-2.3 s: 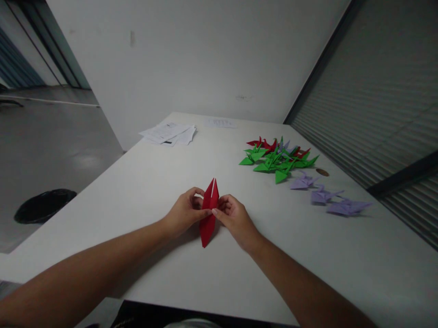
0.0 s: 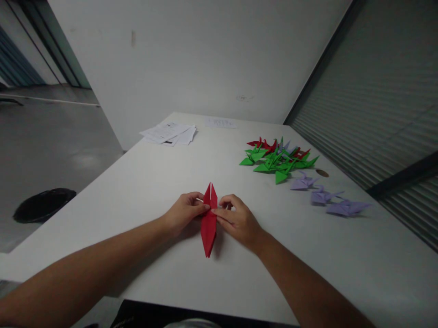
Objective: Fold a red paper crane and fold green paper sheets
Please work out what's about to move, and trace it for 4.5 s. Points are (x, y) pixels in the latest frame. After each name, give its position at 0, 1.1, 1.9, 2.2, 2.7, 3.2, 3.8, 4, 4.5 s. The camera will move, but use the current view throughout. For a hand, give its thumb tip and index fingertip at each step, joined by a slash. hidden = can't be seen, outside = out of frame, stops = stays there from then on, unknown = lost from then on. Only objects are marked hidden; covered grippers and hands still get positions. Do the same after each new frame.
red paper crane: (209, 219) (214, 215) (213, 217) (214, 218) (213, 217) (214, 211) (211, 203) (210, 202) (205, 200)
left hand: (213, 206)/(209, 204) (213, 214)/(210, 211) (213, 210)/(199, 207) (214, 213)/(200, 208) (214, 210)/(200, 209) (212, 210)/(205, 212) (211, 209)/(215, 206) (211, 208)/(213, 203) (207, 199)/(204, 196)
right hand: (218, 216)/(210, 213) (216, 209)/(219, 212) (214, 209)/(223, 208) (214, 210)/(224, 207) (214, 211)/(224, 207) (215, 211)/(219, 208) (214, 214)/(211, 208) (216, 214)/(209, 205) (215, 217)/(216, 210)

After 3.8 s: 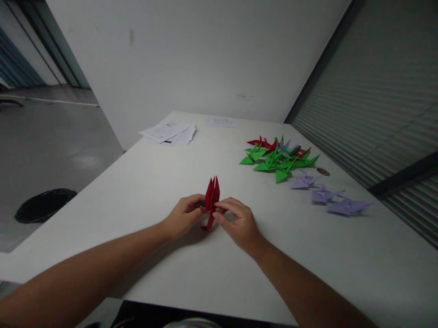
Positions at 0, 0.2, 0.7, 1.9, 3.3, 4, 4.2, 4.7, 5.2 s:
red paper crane: (211, 202) (210, 201) (206, 200) (211, 199) (210, 211) (207, 215) (207, 215) (215, 201) (214, 200)
left hand: (211, 208)/(215, 205) (211, 208)/(213, 203) (207, 198)/(204, 196) (212, 208)/(215, 207) (213, 208)/(211, 211) (208, 197)/(205, 205) (207, 195)/(205, 204) (216, 216)/(212, 201) (215, 215)/(211, 201)
right hand: (214, 214)/(212, 208) (217, 214)/(209, 205) (215, 216)/(217, 210) (219, 210)/(215, 212) (211, 217)/(216, 221) (210, 222)/(214, 226) (210, 222)/(214, 227) (215, 208)/(221, 214) (213, 211)/(219, 217)

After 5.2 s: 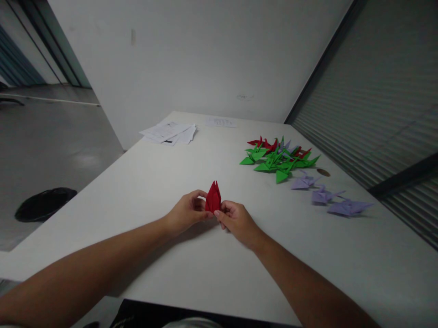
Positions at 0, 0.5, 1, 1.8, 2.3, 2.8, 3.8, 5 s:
red paper crane: (214, 200) (213, 202) (218, 211) (216, 210) (216, 209) (215, 204) (218, 200) (216, 200)
left hand: (215, 215)/(211, 201) (214, 219)/(212, 204) (213, 226)/(215, 215) (212, 223)/(214, 213) (214, 224)/(215, 212) (214, 215)/(210, 203) (215, 215)/(216, 208) (213, 212)/(202, 204)
right hand: (213, 211)/(219, 217) (218, 210)/(219, 201) (230, 209)/(222, 196) (226, 207)/(224, 200) (224, 210)/(224, 196) (216, 217)/(215, 212) (212, 213)/(215, 209) (215, 210)/(225, 206)

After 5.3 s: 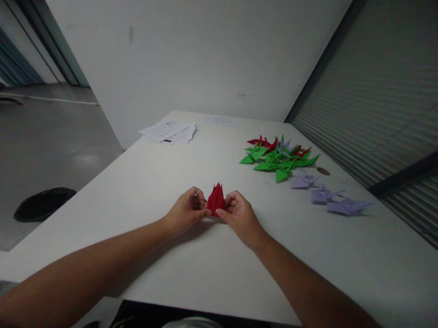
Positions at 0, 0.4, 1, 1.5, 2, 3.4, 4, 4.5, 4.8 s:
left hand: (213, 212)/(202, 203) (212, 208)/(207, 196) (212, 210)/(211, 207) (210, 207)/(212, 208) (209, 205)/(212, 201) (211, 209)/(207, 207) (211, 208)/(204, 201) (211, 208)/(203, 202) (211, 209)/(206, 198)

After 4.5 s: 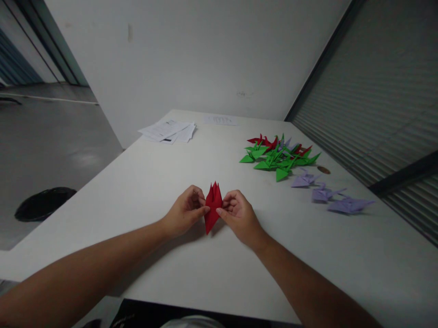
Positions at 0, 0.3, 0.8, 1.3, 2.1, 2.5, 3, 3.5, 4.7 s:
left hand: (210, 208)/(203, 201) (210, 209)/(205, 197) (212, 212)/(209, 189) (212, 210)/(203, 203) (211, 206)/(209, 203) (211, 210)/(205, 199) (210, 209)/(205, 201) (207, 207)/(211, 207) (213, 213)/(206, 199)
right hand: (216, 209)/(224, 202) (216, 210)/(223, 201) (215, 212)/(222, 201) (214, 212)/(222, 201) (217, 213)/(213, 203) (216, 212)/(223, 207) (218, 209)/(218, 209) (222, 208)/(217, 208) (214, 213)/(221, 202)

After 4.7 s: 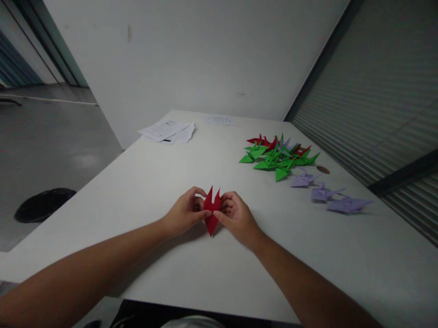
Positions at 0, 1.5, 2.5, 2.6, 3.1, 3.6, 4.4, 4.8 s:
left hand: (212, 213)/(206, 199) (211, 216)/(210, 210) stops
right hand: (213, 213)/(220, 202) (223, 208)/(222, 208) (222, 203)/(227, 199) (221, 203)/(227, 199) (221, 202)/(228, 199) (221, 202)/(227, 199) (218, 208)/(224, 201) (221, 204)/(224, 203)

